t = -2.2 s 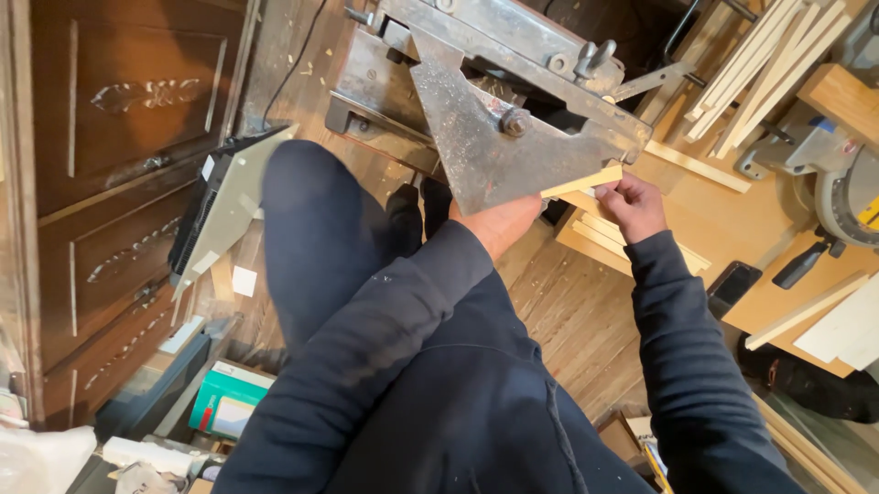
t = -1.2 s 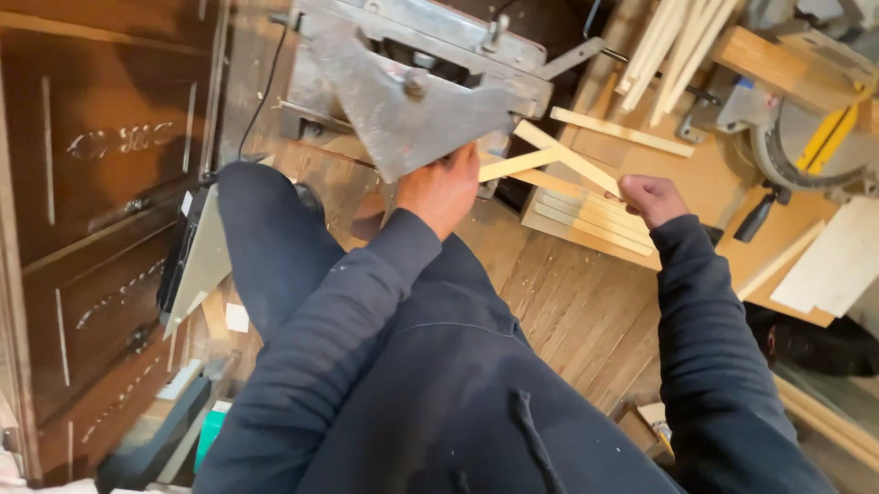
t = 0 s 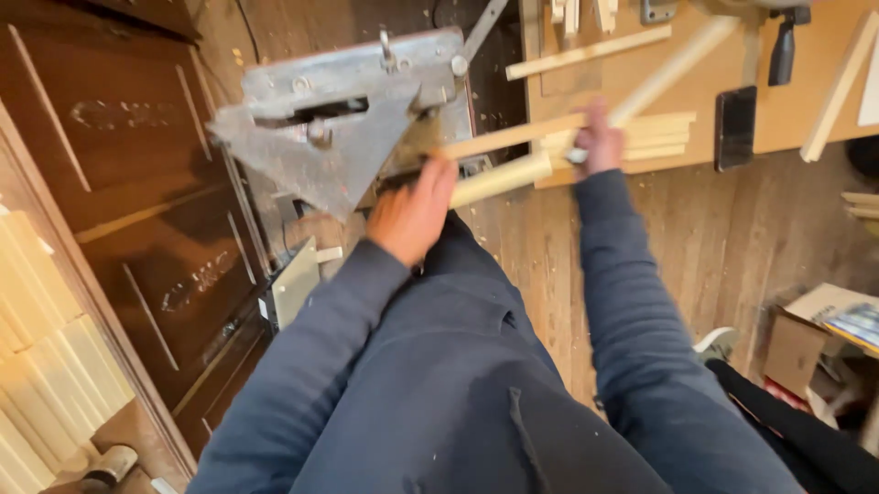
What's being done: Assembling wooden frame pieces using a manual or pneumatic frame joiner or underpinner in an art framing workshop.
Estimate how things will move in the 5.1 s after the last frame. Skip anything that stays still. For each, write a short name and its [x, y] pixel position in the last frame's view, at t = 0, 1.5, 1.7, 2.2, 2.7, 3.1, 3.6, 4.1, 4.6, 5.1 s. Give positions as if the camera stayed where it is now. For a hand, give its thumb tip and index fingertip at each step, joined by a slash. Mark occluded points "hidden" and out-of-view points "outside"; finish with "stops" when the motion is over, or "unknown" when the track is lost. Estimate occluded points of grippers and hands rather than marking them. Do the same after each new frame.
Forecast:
pale wooden strip: [492, 181] [390, 292] [369, 299] [331, 303] [318, 281] [302, 281] [293, 275] [278, 274] [264, 291] [250, 264]
pale wooden strip: [662, 78] [429, 275] [398, 281] [338, 309] [305, 262] [298, 243] [289, 260] [277, 261] [263, 281] hidden
darker tan wooden strip: [514, 136] [623, 93] stops
left hand: [442, 189]/[445, 166] [368, 307]/[351, 289] [348, 320]/[329, 308] [320, 323]/[306, 310] [254, 257]/[254, 240] [231, 256]/[218, 237] [246, 250]/[233, 234] [240, 251]/[230, 238] [211, 270]/[209, 260] [214, 282]/[233, 284]
right hand: [603, 99]/[579, 114] [455, 290]/[458, 287] [434, 295]/[423, 261] [350, 317]/[357, 294] [330, 295]/[334, 268] [321, 295]/[343, 254] [302, 305]/[331, 272] [293, 309]/[307, 269] [293, 309]/[289, 272] [285, 273]/[253, 248]

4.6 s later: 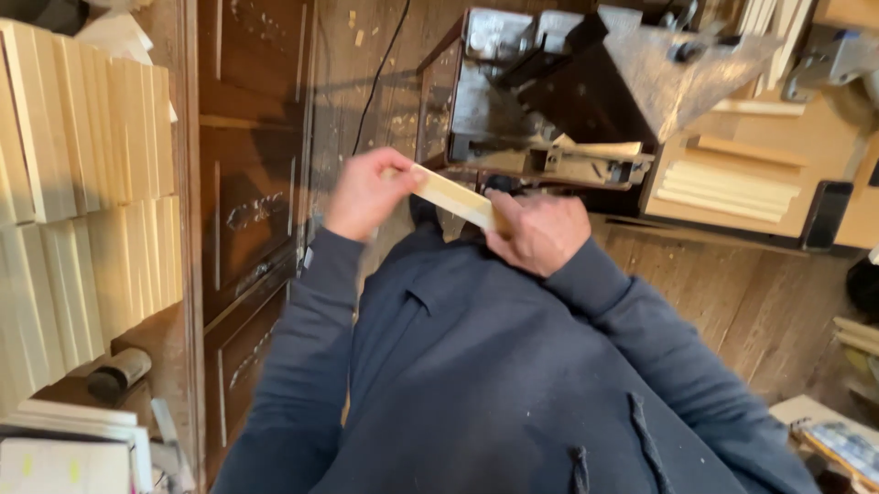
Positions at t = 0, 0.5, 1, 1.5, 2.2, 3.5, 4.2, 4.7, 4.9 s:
pale wooden strip: [460, 204] [442, 178] [451, 117] [454, 117] [460, 125] [461, 124] [463, 118] [481, 117] [487, 116]
left hand: [415, 169]/[412, 160] [396, 185]/[401, 196] [392, 107]/[403, 106] [396, 122]/[402, 104] [397, 121]/[394, 112] [398, 120]/[395, 113] [416, 213]/[421, 200] [489, 111]/[499, 92] [488, 98]/[494, 81]
right hand: [487, 229]/[494, 192] [479, 195]/[464, 161] [483, 130]/[477, 99] [488, 135]/[487, 117] [487, 143]/[486, 122] [496, 135]/[483, 124] [487, 146]/[488, 115] [498, 142]/[507, 114] [500, 141]/[503, 118]

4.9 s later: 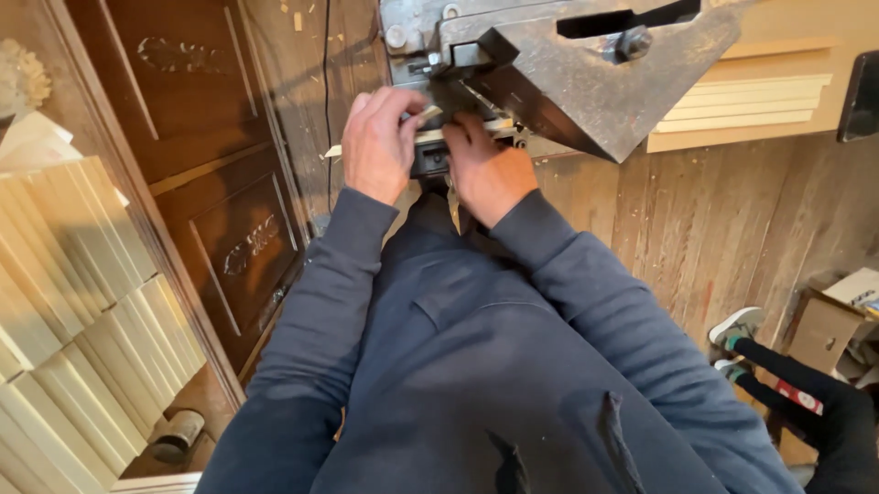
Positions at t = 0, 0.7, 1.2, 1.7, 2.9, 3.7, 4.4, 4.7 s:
pale wooden strip: [429, 136] [450, 126] [457, 122] [458, 123] [457, 133] [458, 131] [467, 130] [471, 130]
left hand: [423, 117]/[422, 99] [429, 116]/[435, 108] [430, 128]/[440, 117] [427, 133]/[442, 121] [447, 130]/[452, 117] [459, 129]/[455, 123] [450, 130]/[443, 125] [462, 126]/[466, 118]
right hand: [452, 157]/[449, 130] [461, 165]/[456, 119] [463, 165]/[457, 115] [456, 169]/[453, 116] [611, 163]/[609, 160] [639, 76]/[648, 78] [657, 68]/[658, 74] [655, 58]/[645, 65]

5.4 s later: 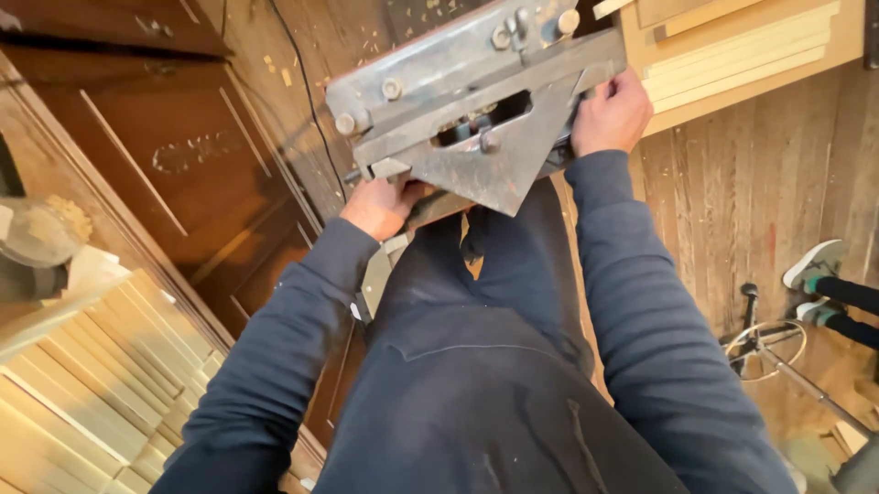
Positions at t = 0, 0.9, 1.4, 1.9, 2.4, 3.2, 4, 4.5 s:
pale wooden strip: hidden [433, 185] [441, 168] [442, 191] [441, 189] [449, 178] stops
right hand: [606, 68]/[605, 76] [595, 72]/[603, 81] [597, 76]/[605, 85] [614, 83]/[617, 85] [608, 77]/[615, 76] [582, 107]/[594, 91] [520, 190]/[517, 168] [479, 198]/[490, 188]

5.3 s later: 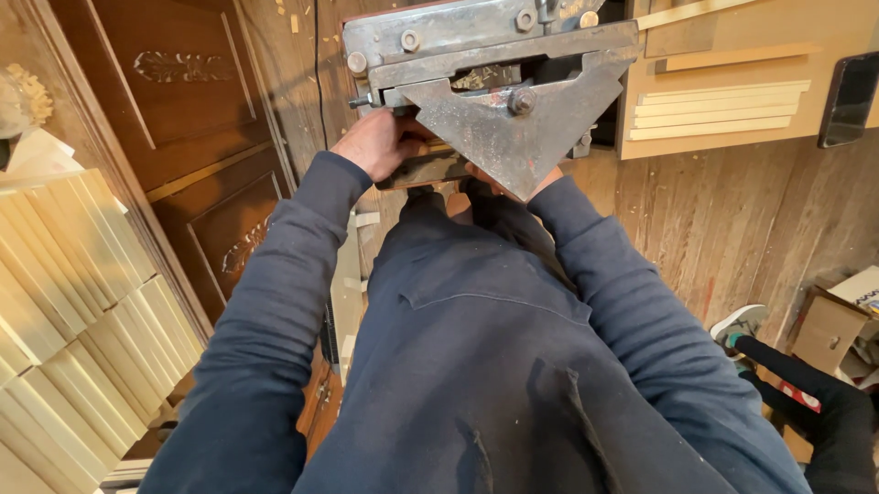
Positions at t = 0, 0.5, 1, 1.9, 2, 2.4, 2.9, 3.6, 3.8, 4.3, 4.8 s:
pale wooden strip: [437, 147] [436, 147] [429, 152] [431, 151] [431, 151] [431, 150] [433, 147] [425, 149] [429, 149] [426, 150] [415, 153]
left hand: [422, 150]/[426, 139] [421, 149]/[426, 138] [414, 153]/[410, 142] [412, 153]/[414, 133] [412, 153]/[415, 133] [414, 150]/[420, 140] [413, 149]/[418, 140] [411, 148]/[417, 134] [412, 150]/[415, 136] [410, 149]/[416, 136] [382, 149]/[382, 135]
right hand: [479, 167]/[478, 149] [478, 173]/[475, 145] [479, 176]/[477, 146] [482, 176]/[476, 148] [481, 178]/[474, 150] [462, 217]/[466, 186] [449, 181]/[465, 151] [468, 170]/[464, 161] [460, 176]/[460, 158] [420, 187]/[444, 135] [423, 186]/[449, 133]

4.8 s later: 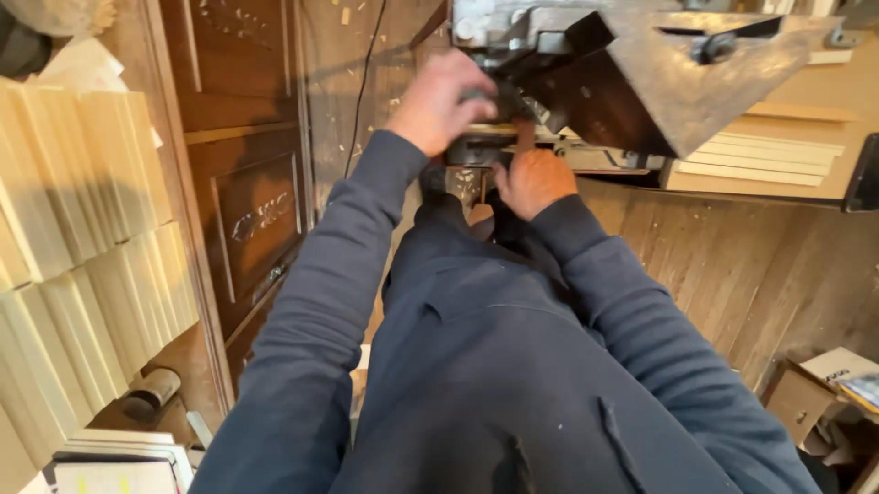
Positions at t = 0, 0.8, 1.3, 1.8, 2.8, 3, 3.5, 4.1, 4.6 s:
pale wooden strip: [494, 130] [473, 127] [502, 119] [506, 119] [481, 120] [480, 117] [483, 119] [476, 122] [475, 124]
left hand: [478, 113]/[481, 99] [399, 134]/[392, 112] [489, 107]/[491, 94] [500, 117]/[501, 106] [462, 114]/[436, 117] [461, 115]/[439, 115] [458, 118]/[438, 119] [427, 121]/[428, 123] [418, 123]/[418, 128]
right hand: [496, 165]/[533, 116] [495, 169]/[525, 117] [497, 169]/[525, 117] [494, 164]/[519, 156] [477, 160]/[523, 111] [476, 158]/[518, 114] [474, 157]/[514, 122] [478, 163]/[518, 120] [481, 164]/[519, 118]

